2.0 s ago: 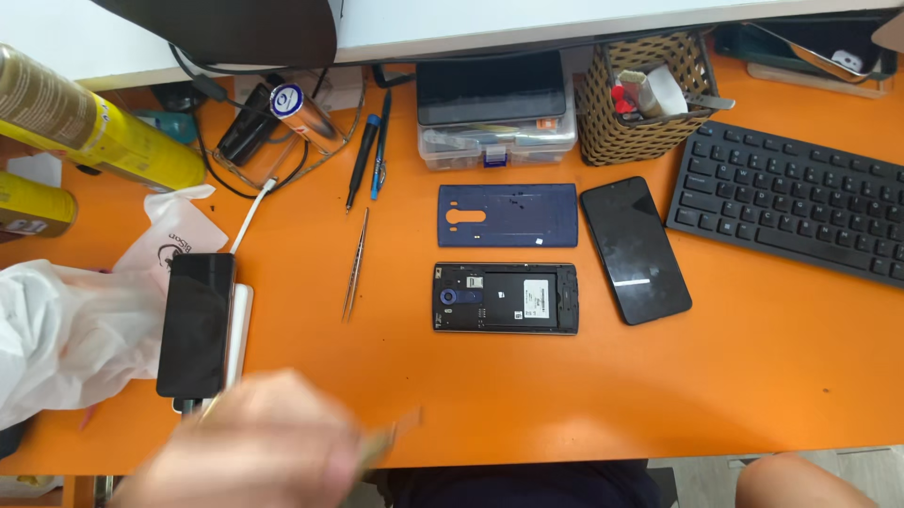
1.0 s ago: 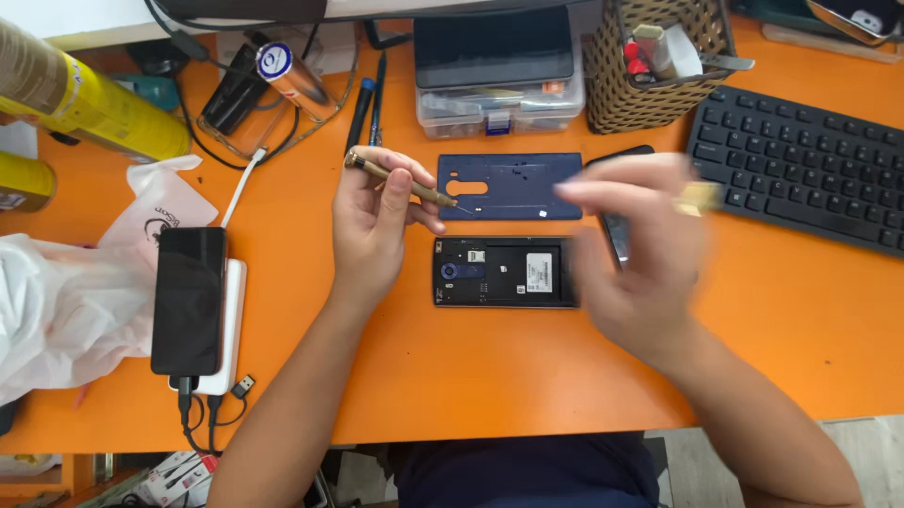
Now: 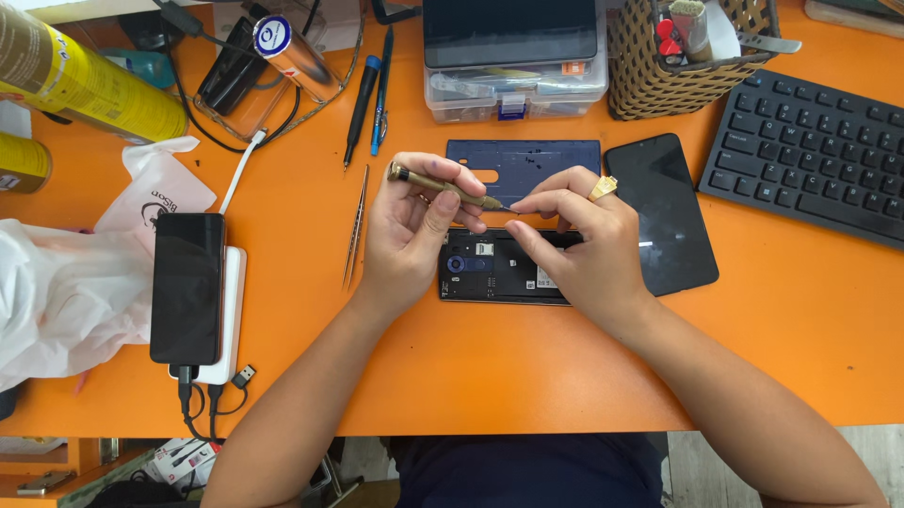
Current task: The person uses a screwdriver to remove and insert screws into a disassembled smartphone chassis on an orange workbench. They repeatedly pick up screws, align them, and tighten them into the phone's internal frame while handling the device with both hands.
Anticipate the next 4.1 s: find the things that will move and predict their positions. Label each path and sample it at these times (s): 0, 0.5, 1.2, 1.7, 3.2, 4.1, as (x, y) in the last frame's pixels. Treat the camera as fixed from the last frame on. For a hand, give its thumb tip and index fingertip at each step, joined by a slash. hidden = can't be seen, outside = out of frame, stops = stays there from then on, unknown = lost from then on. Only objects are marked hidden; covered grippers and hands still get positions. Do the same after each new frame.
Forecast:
brass precision screwdriver: (446, 190) (447, 190) (451, 194) (419, 229) hidden hidden
left hand: (449, 192)/(451, 173) (453, 192)/(455, 173) (459, 199)/(467, 183) (435, 240)/(415, 191) (475, 249)/(482, 231) (477, 247)/(484, 226)
right hand: (515, 218)/(513, 208) (518, 213)/(517, 211) (517, 215)/(516, 211) (491, 313)/(485, 229) (500, 304)/(503, 225) (501, 306)/(500, 229)

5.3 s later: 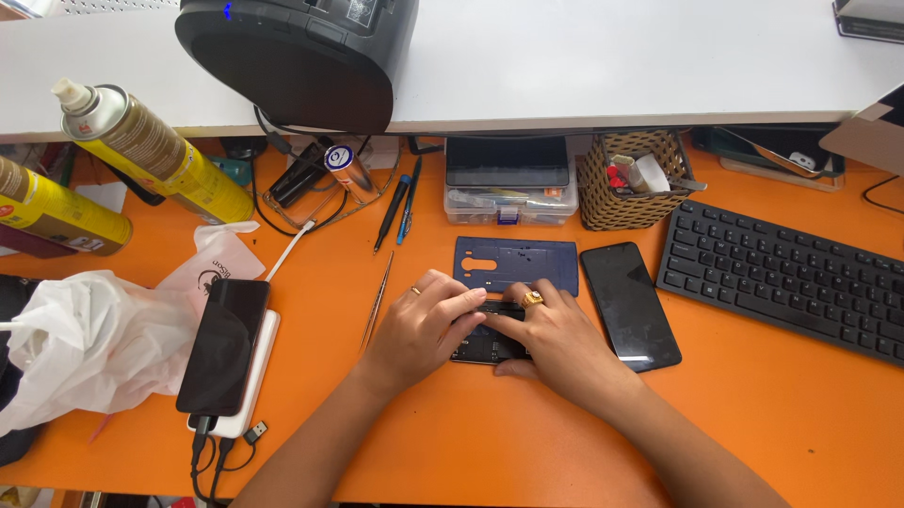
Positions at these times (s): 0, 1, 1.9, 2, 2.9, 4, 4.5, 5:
brass precision screwdriver: hidden hidden (484, 249) (488, 254) (476, 261) (482, 266) stops
left hand: (479, 311)/(483, 293) (484, 314)/(490, 295) (494, 256)/(480, 248) (496, 259)/(482, 254) (488, 276)/(469, 230) (490, 275)/(474, 241) stops
right hand: (501, 375)/(495, 324) (502, 375)/(493, 323) (557, 292)/(563, 291) (556, 284)/(557, 274) (543, 295)/(545, 274) (522, 293)/(532, 297) stops

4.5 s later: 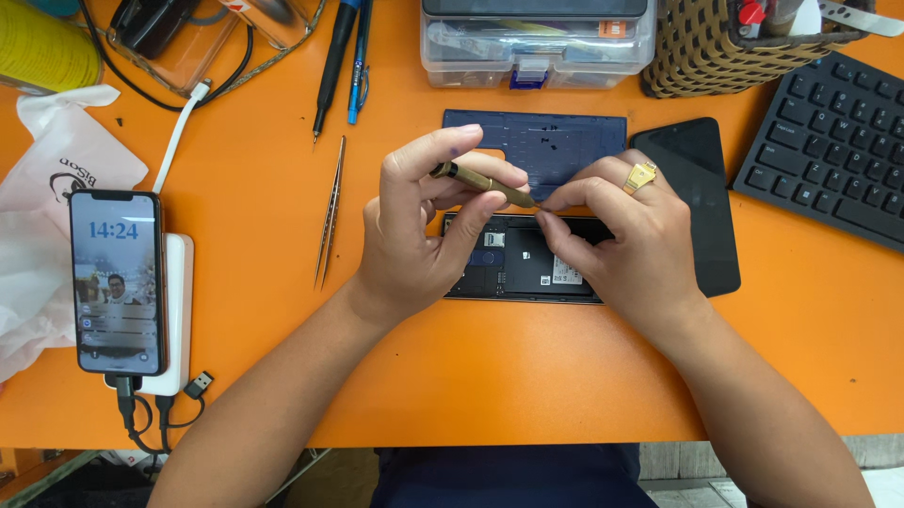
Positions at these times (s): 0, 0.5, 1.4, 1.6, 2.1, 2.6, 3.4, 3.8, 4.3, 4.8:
left hand: (496, 197)/(470, 139) (495, 201)/(470, 142) (490, 233)/(496, 203) (462, 256)/(484, 271) (436, 259)/(449, 289) (436, 261)/(449, 287) (436, 259)/(449, 291) (447, 258)/(456, 291) (444, 259)/(441, 309) (453, 276)/(453, 307)
right hand: (540, 201)/(554, 211) (539, 203)/(553, 209) (512, 247)/(531, 207) (500, 292)/(503, 223) (505, 293)/(506, 224) (508, 296)/(506, 220) (507, 296)/(507, 223) (501, 294)/(505, 222) (503, 298)/(505, 219) (500, 289)/(503, 220)

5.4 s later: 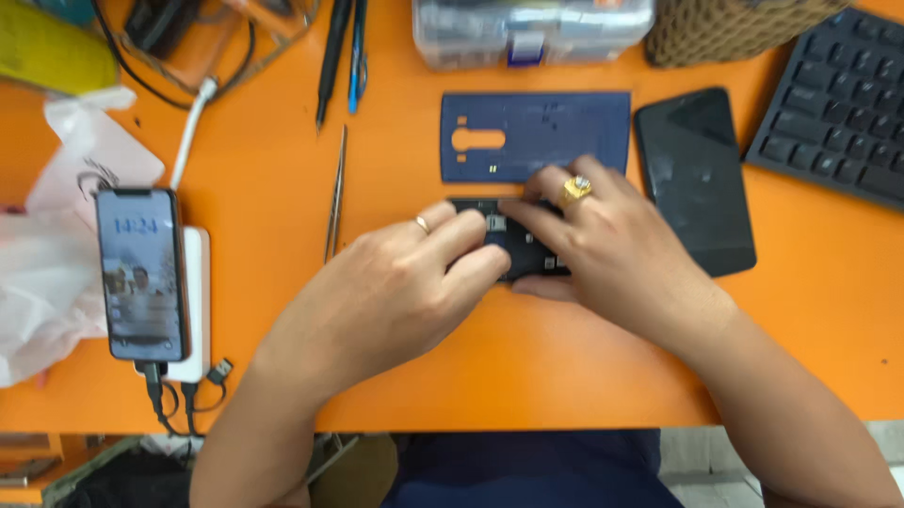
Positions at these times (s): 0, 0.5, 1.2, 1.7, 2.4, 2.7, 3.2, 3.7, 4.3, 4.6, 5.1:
brass precision screwdriver: hidden hidden hidden (487, 133) (490, 128) (491, 135) (511, 160) (511, 163) (494, 170) (486, 171) (481, 172)
left hand: (462, 254)/(456, 283) (469, 265)/(464, 281) (456, 254)/(486, 246) (450, 137)/(480, 125) (470, 138)/(495, 120) (464, 136)/(497, 122) (478, 162)/(505, 148) (482, 164)/(508, 150) (466, 162)/(492, 148) stops
right hand: (518, 288)/(507, 203) (515, 284)/(508, 205) (514, 285)/(505, 206) (504, 291)/(494, 217) (595, 149)/(587, 144) (581, 150)/(590, 111) (566, 156)/(579, 144) (571, 152)/(583, 153) stops

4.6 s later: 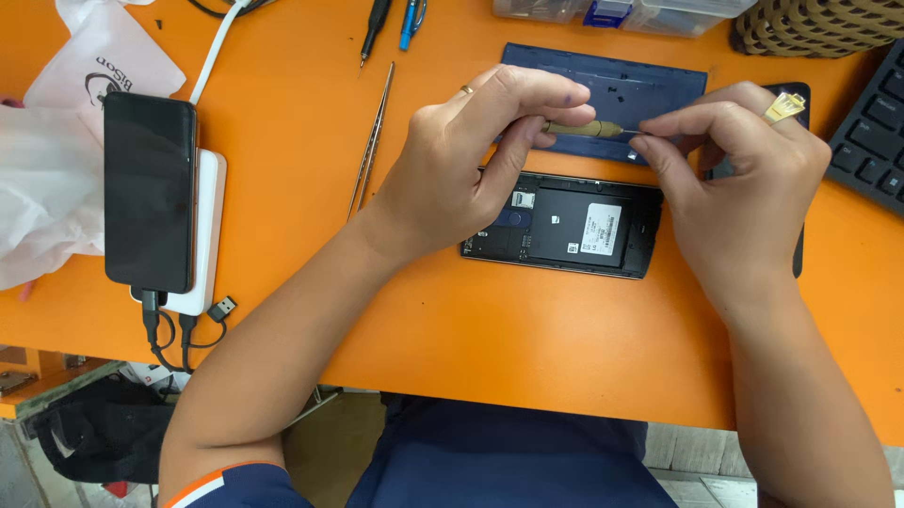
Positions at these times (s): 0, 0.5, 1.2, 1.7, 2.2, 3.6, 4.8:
brass precision screwdriver: (562, 128) (556, 128) (556, 127) (550, 130) (555, 147) (568, 162) (446, 62)
black smartphone chassis with exposed back: (559, 224) (559, 224) (559, 224) (559, 224) (559, 224) (559, 224) (525, 272)
left hand: (533, 114)/(576, 100) (537, 113)/(574, 101) (537, 106)/(561, 77) (550, 128)/(559, 71) (549, 146)/(581, 110) (558, 153)/(593, 142) (474, 58)/(465, 50)
right hand: (635, 123)/(651, 135) (632, 123)/(651, 138) (631, 126)/(651, 144) (629, 127)/(653, 146) (603, 144)/(624, 162) (568, 191)/(615, 128) (556, 330)/(494, 243)

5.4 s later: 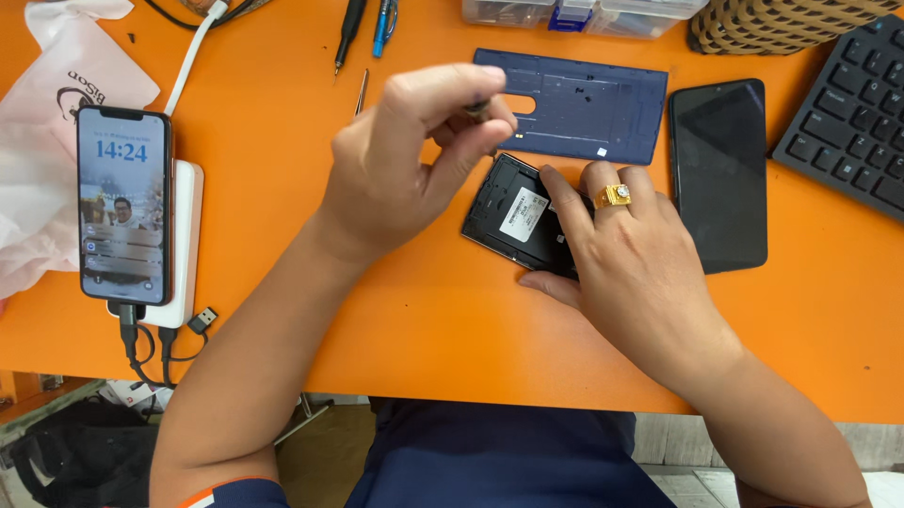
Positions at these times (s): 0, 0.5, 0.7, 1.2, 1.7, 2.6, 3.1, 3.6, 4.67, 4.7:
brass precision screwdriver: (483, 111) (496, 117) (500, 116) (505, 124) hidden hidden hidden (535, 97) stops
black smartphone chassis with exposed back: (554, 229) (553, 229) (555, 229) (556, 229) (557, 222) (559, 221) (563, 221) (567, 220) stops
left hand: (499, 124)/(485, 82) (509, 128)/(502, 90) (512, 131)/(505, 90) (517, 137)/(520, 104) (535, 133)/(549, 106) (507, 127)/(538, 100) (513, 132)/(536, 99) (537, 105)/(536, 98) (534, 101)/(525, 106) (534, 102)/(525, 107)
right hand: (523, 284)/(553, 172) (526, 284)/(547, 172) (524, 285)/(547, 174) (528, 281)/(556, 180) (535, 272)/(548, 159) (537, 272)/(548, 158) (537, 273)/(550, 160) (547, 276)/(558, 161) (627, 125)/(636, 94) (628, 124)/(635, 93)

